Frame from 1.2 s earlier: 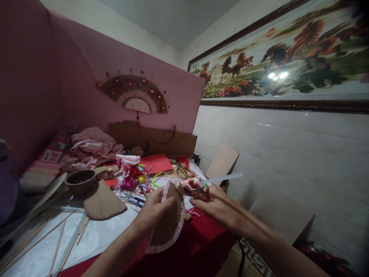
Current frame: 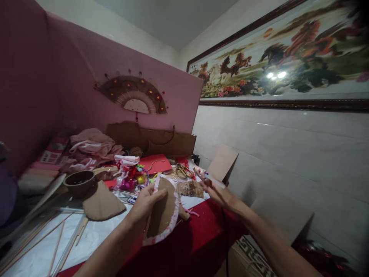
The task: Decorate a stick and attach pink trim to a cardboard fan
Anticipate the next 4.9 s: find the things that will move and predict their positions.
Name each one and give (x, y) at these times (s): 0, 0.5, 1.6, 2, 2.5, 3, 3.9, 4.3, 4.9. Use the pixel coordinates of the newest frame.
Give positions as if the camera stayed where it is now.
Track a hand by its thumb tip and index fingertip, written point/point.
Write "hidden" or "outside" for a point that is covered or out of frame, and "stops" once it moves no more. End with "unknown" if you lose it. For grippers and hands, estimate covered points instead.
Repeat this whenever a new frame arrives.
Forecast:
cardboard fan piece with pink trim: (163, 211) (164, 205) (164, 202) (163, 204) (162, 207) (167, 207) (163, 212) (163, 210) (164, 207)
colorful patterned hot glue gun: (203, 177) (196, 193) (208, 201) stops
right hand: (200, 184)/(198, 181) (200, 190)/(195, 184) (177, 183)/(182, 200) (175, 186)/(181, 202) (171, 187)/(174, 201) (174, 184)/(176, 195) (175, 186)/(178, 199) (175, 183)/(174, 197) (173, 187)/(174, 196)

